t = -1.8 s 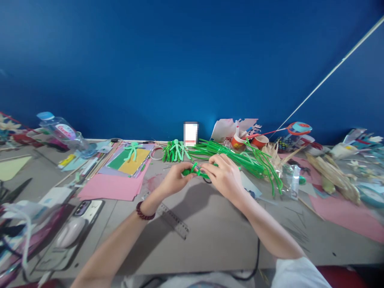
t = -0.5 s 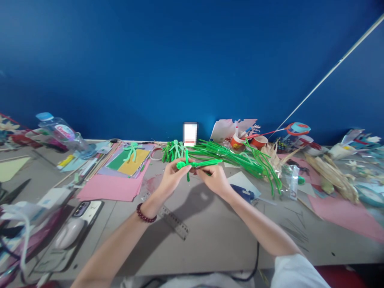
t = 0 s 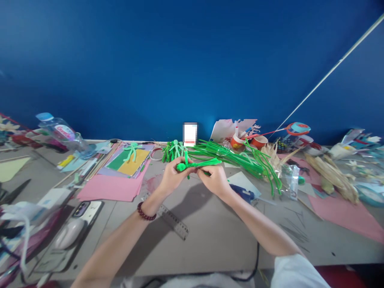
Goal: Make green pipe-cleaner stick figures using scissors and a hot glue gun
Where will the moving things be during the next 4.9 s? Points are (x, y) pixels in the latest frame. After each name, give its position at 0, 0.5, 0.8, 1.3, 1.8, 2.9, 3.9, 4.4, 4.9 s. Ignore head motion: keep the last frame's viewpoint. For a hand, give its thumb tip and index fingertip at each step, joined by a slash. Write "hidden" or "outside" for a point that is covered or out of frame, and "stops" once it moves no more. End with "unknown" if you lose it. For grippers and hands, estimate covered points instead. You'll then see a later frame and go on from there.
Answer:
left hand: (196, 169)/(192, 165) (190, 166)/(189, 168) (190, 169)/(191, 168) (190, 167)/(185, 173) (190, 167)/(182, 175) (189, 167)/(189, 165) (193, 170)/(192, 169) (192, 169)/(190, 167) (186, 159)/(190, 162)
right hand: (197, 170)/(200, 180) (198, 171)/(197, 176) (199, 171)/(198, 174) (198, 172)/(198, 177) (198, 173)/(198, 177) (194, 171)/(193, 179) (202, 163)/(198, 162) (193, 172)/(195, 179) (197, 170)/(193, 164)

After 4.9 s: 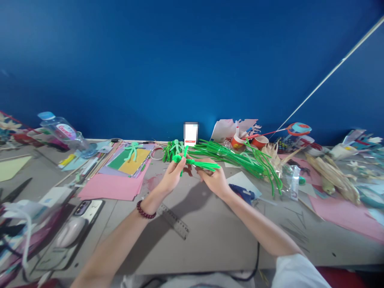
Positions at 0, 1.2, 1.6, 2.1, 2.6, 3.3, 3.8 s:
left hand: (186, 159)/(190, 161) (192, 166)/(190, 153) (192, 164)/(188, 155) (191, 164)/(190, 160) (195, 167)/(194, 166) (191, 162)/(195, 166) (193, 166)/(193, 164)

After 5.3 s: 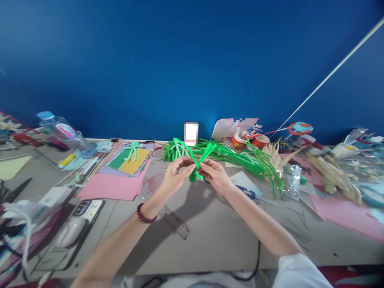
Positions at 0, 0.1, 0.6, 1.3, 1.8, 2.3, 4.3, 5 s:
green pipe-cleaner stick figure: (198, 165) (198, 165) (196, 166) (197, 166) (197, 166) (198, 167) (199, 174) (190, 178)
left hand: (194, 165)/(195, 163) (197, 168)/(196, 166) (196, 167)/(195, 168) (201, 172)/(199, 173) (199, 171)/(200, 177) (199, 172)/(202, 176) (202, 175)/(203, 180) (190, 181)/(193, 183)
right hand: (201, 164)/(200, 165) (200, 165)/(197, 166) (198, 167)/(196, 168) (202, 167)/(199, 168) (201, 170)/(196, 167) (202, 170)/(196, 167) (246, 205)/(254, 212) (249, 193)/(245, 195)

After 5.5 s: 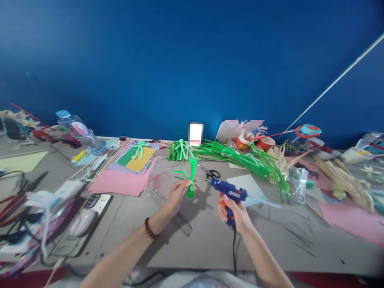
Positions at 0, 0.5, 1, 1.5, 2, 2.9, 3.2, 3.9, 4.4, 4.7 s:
blue hot glue gun: (231, 194) (226, 199) (225, 198) (223, 199) (223, 199) (224, 199) stops
left hand: (190, 182)/(192, 191) (197, 187)/(199, 188) (199, 188)/(200, 190) (200, 189)/(200, 191) (200, 188)/(196, 187) (200, 188)/(197, 187) stops
right hand: (223, 196)/(219, 198) (218, 199)/(216, 206) (217, 199)/(216, 208) (215, 200)/(218, 210) (216, 199)/(217, 209) (216, 200)/(218, 211) (218, 200)/(218, 210) (217, 200)/(216, 208) (217, 204)/(217, 205) (218, 203)/(217, 204)

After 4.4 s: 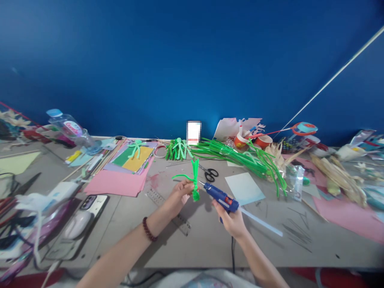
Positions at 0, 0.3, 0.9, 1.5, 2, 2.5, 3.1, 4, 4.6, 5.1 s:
blue hot glue gun: (223, 200) (224, 200) (223, 200) (222, 200) (236, 193) (242, 194) (248, 194) stops
right hand: (215, 203)/(216, 204) (216, 202)/(215, 203) (215, 203)/(215, 206) (214, 204)/(217, 211) (231, 193)/(225, 199) unknown

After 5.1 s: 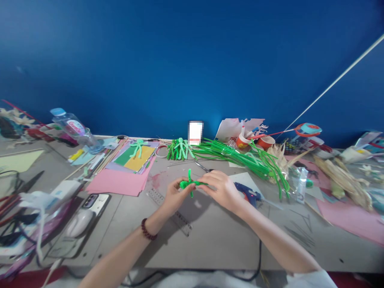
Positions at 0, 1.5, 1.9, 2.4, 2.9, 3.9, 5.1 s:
green pipe-cleaner stick figure: (194, 183) (202, 168) stops
left hand: (194, 185)/(192, 185) (206, 169)/(201, 176) (207, 171)/(202, 177) (198, 160)/(199, 170) (201, 169)/(199, 168) (204, 171)/(202, 171) (203, 170)/(203, 169)
right hand: (200, 186)/(198, 182) (210, 173)/(205, 174) (210, 175)/(204, 176) (207, 173)/(205, 170) (208, 171)/(204, 168) stops

